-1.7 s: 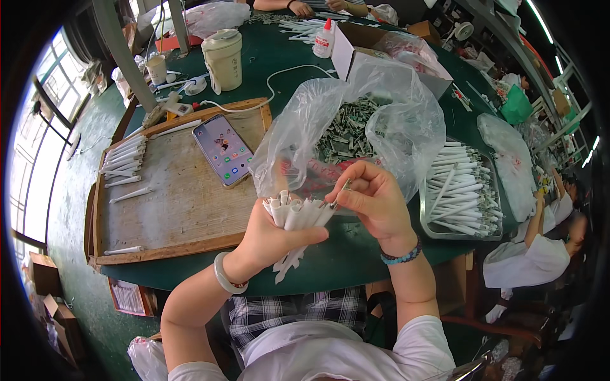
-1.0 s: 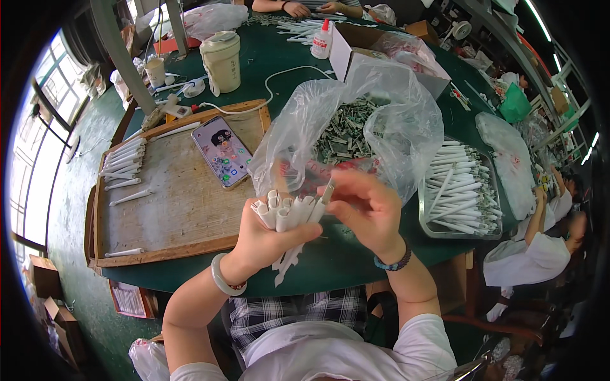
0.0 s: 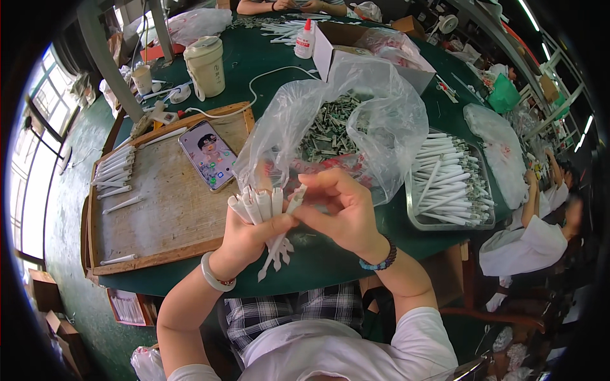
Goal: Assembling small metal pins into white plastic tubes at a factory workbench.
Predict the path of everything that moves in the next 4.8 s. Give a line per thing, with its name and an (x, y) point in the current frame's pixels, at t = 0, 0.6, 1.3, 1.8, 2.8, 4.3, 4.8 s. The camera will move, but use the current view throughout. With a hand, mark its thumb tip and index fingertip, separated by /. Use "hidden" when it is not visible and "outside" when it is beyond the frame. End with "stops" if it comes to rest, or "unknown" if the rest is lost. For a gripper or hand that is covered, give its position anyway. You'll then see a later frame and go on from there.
bundle of white plastic tubes: (262, 213) (259, 209) (258, 205) (255, 206) (260, 210) (381, 235) (369, 273)
white plastic tube: (284, 227) (330, 226) hidden hidden hidden hidden hidden
small green metal pin component: (299, 193) (370, 192) hidden hidden hidden hidden hidden
left hand: (290, 217)/(287, 205) (279, 205)/(281, 200) (279, 199)/(281, 187) (274, 200)/(276, 186) (275, 208)/(276, 194) (392, 243)/(401, 236) (376, 286)/(393, 272)
right hand: (301, 213)/(303, 182) (359, 207)/(368, 180) (451, 176)/(440, 167) (443, 209)/(447, 191) (445, 216)/(444, 191) (437, 217)/(436, 202) (462, 218)/(462, 211)

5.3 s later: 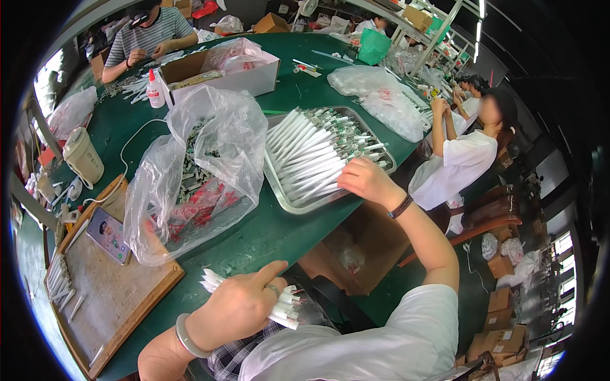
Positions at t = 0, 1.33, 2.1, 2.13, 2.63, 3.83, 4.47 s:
bundle of white plastic tubes: (255, 299) (153, 256) (158, 262) (158, 261) (157, 264) (160, 265) (153, 268)
white plastic tube: hidden (165, 252) (172, 256) (172, 256) (177, 258) (182, 256) (176, 257)
small green metal pin component: hidden hidden (178, 239) (178, 233) (178, 226) (177, 221) (168, 229)
left hand: (274, 307)/(279, 288) (161, 246)/(161, 236) (177, 253)/(168, 245) (177, 254)/(168, 246) (176, 256)/(172, 241) (183, 260)/(175, 251) (174, 257)/(166, 253)
right hand: (345, 184)/(346, 180) (194, 172)/(195, 167) (184, 244)/(175, 230) (183, 240)/(174, 225) (180, 227)/(168, 212) (178, 222)/(170, 208) (177, 240)/(159, 216)

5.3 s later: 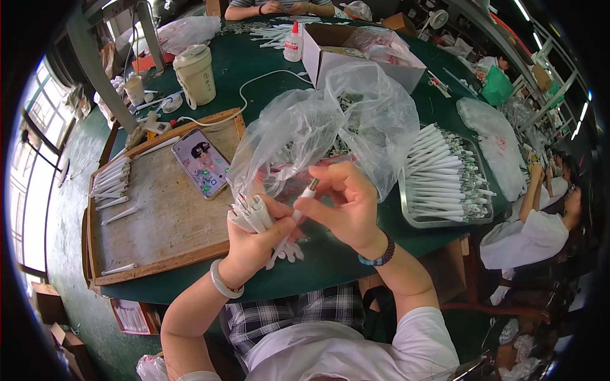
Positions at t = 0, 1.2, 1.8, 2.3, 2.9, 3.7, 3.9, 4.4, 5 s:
bundle of white plastic tubes: (255, 219) (256, 210) (262, 208) (259, 212) (263, 217) (266, 218) (271, 222) (259, 218) (255, 210)
white plastic tube: hidden (278, 213) (283, 208) (284, 215) (292, 218) (295, 218) (299, 223) (288, 222) (284, 229)
small green metal pin component: hidden hidden (309, 200) (317, 185) (308, 185) (304, 193) (309, 199) (296, 193) (291, 184)
left hand: (290, 219)/(286, 215) (279, 202)/(282, 194) (288, 207)/(284, 192) (293, 215)/(283, 200) (300, 225)/(291, 209) (301, 227)/(296, 213) (302, 228)/(295, 214) (294, 220)/(289, 208) (282, 209)/(289, 200)
right hand: (303, 206)/(313, 171) (336, 144)/(338, 147) (309, 206)/(306, 192) (313, 192)/(315, 177) (305, 193)/(303, 180) (305, 201)/(308, 186) (310, 206)/(306, 190) (313, 203)/(299, 171) (295, 214)/(298, 167)

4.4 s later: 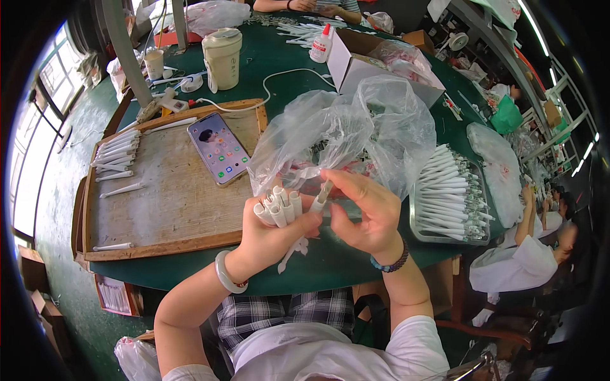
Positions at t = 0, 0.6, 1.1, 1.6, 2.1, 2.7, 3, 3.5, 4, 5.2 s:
bundle of white plastic tubes: (280, 211) (278, 203) (280, 217) (292, 225) (287, 225) (298, 226) (284, 223) (277, 208) (284, 211) (281, 225)
white plastic tube: (310, 219) (306, 226) (311, 237) (309, 248) (307, 246) (317, 248) (304, 254) hidden hidden (300, 255)
small green metal pin component: (324, 191) (320, 182) (328, 200) (329, 206) (324, 206) hidden hidden hidden hidden (319, 213)
left hand: (317, 217)/(312, 205) (307, 205)/(313, 197) (310, 228)/(307, 212) (317, 236)/(322, 183) (314, 236)/(319, 189) (325, 235)/(328, 195) (306, 231)/(307, 189) (303, 221)/(302, 174) (313, 220)/(311, 177) (310, 242)/(317, 199)
right hand: (338, 203)/(333, 170) (319, 211)/(329, 166) (337, 206)/(336, 199) (332, 212)/(332, 211) (336, 212)/(330, 196) (338, 215)/(342, 208) (326, 219)/(336, 216) (319, 208)/(331, 208) (322, 210)/(333, 211) (323, 217)/(326, 214)

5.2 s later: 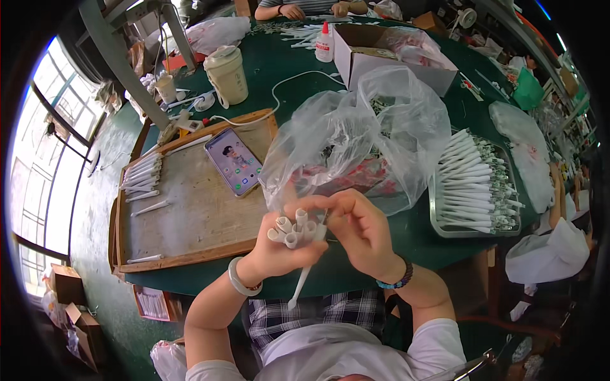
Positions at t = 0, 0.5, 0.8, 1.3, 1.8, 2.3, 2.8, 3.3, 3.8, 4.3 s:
bundle of white plastic tubes: (292, 231) (293, 238) (289, 238) (288, 235) (314, 275) (288, 228) (292, 228) (295, 225) (304, 238) (294, 234)
white plastic tube: (311, 259) (314, 261) (312, 264) (312, 266) (314, 261) (316, 256) (318, 255) (315, 243) (324, 245) (323, 238)
small green metal pin component: (325, 218) (324, 225) (320, 227) (319, 225) (321, 221) (322, 217) (329, 215) (335, 217) (339, 223) (347, 197)
left hand: (321, 247)/(326, 203) (326, 250)/(326, 214) (322, 250)/(322, 215) (322, 250)/(324, 212) (328, 261)/(340, 231) (314, 240)/(310, 216) (321, 243)/(320, 213) (331, 245)/(315, 218) (334, 250)/(325, 232) (326, 240)/(328, 232)
right hand: (330, 222)/(333, 218) (329, 231)/(332, 228) (325, 230)/(330, 227) (325, 230)/(329, 227) (353, 193)/(347, 191) (327, 231)/(325, 218) (332, 228)/(333, 216) (342, 226)/(334, 207) (345, 226)/(327, 218) (357, 212)/(340, 187)

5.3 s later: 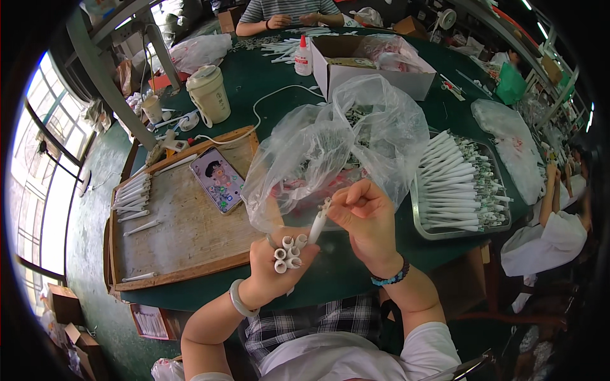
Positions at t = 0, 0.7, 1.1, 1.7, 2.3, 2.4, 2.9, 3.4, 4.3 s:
bundle of white plastic tubes: (290, 252) (285, 247) (284, 256) (289, 250) (281, 245) (279, 248) (280, 249) (267, 245) (276, 255)
white plastic tube: (315, 234) (306, 261) (303, 264) (314, 267) (300, 268) (298, 269) (295, 271) (288, 266) (297, 264)
small green metal pin component: (327, 205) (316, 213) (314, 223) (312, 223) (311, 224) (307, 229) (302, 232) (297, 223) (302, 231)
left hand: (310, 247)/(306, 238) (313, 248)/(308, 212) (310, 255)/(303, 206) (319, 262)/(306, 210) (314, 257)/(312, 211) (311, 259)/(308, 216) (310, 256)/(305, 218) (299, 262)/(297, 208) (313, 263)/(303, 215)
right hand: (332, 213)/(346, 199) (323, 224)/(344, 220) (320, 226)/(346, 227) (317, 227)/(341, 232) (318, 228)/(340, 232) (314, 231)/(337, 236) (311, 233)/(338, 239) (307, 237)/(308, 224) (312, 236)/(331, 219)

